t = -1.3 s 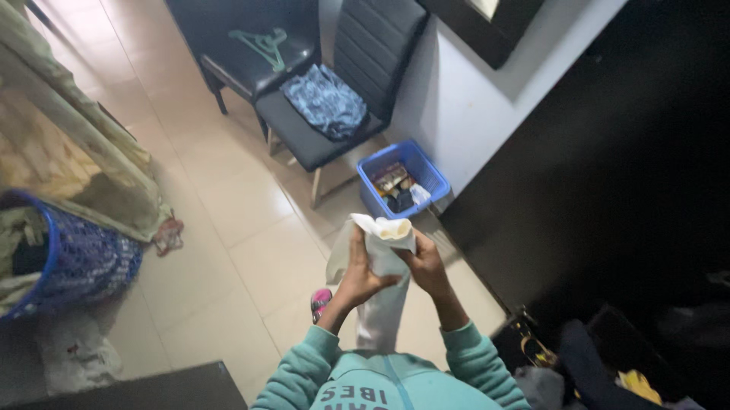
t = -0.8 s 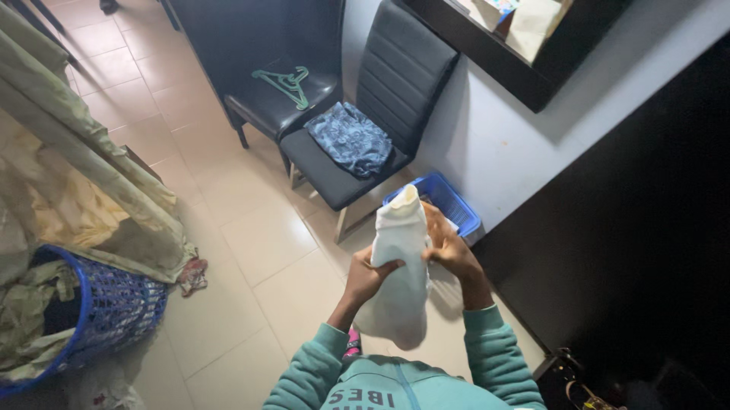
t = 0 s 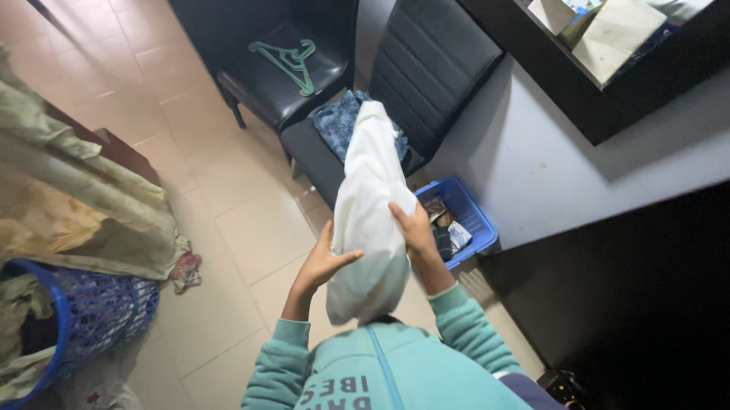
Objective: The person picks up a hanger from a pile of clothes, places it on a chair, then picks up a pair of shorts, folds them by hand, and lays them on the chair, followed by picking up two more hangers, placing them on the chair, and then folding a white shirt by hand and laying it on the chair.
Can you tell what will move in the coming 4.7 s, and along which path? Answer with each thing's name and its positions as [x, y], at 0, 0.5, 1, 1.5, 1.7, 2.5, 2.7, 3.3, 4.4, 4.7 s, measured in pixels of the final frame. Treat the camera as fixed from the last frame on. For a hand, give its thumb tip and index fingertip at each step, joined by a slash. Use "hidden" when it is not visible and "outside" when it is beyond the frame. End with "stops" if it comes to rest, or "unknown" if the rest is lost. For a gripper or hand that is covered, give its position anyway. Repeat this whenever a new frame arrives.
white shirt: [368, 216] [362, 183] [371, 135] [351, 109] [373, 108] [361, 127] stops
left hand: [361, 251]/[331, 218] [337, 159]/[318, 143] [366, 121]/[358, 129] [348, 86]/[347, 74] [359, 76]/[368, 67] [321, 98]/[327, 102] [322, 102]/[329, 107] [329, 72]/[337, 80] [363, 218]/[368, 230] [379, 312]/[376, 329]
right hand: [390, 204]/[393, 190] [375, 174]/[382, 146] [378, 122]/[396, 108] [366, 119]/[377, 106] [359, 103]/[381, 67] [343, 126]/[353, 122] [346, 124]/[348, 122] [359, 79]/[356, 77] [370, 274]/[371, 267] [365, 372]/[370, 363]

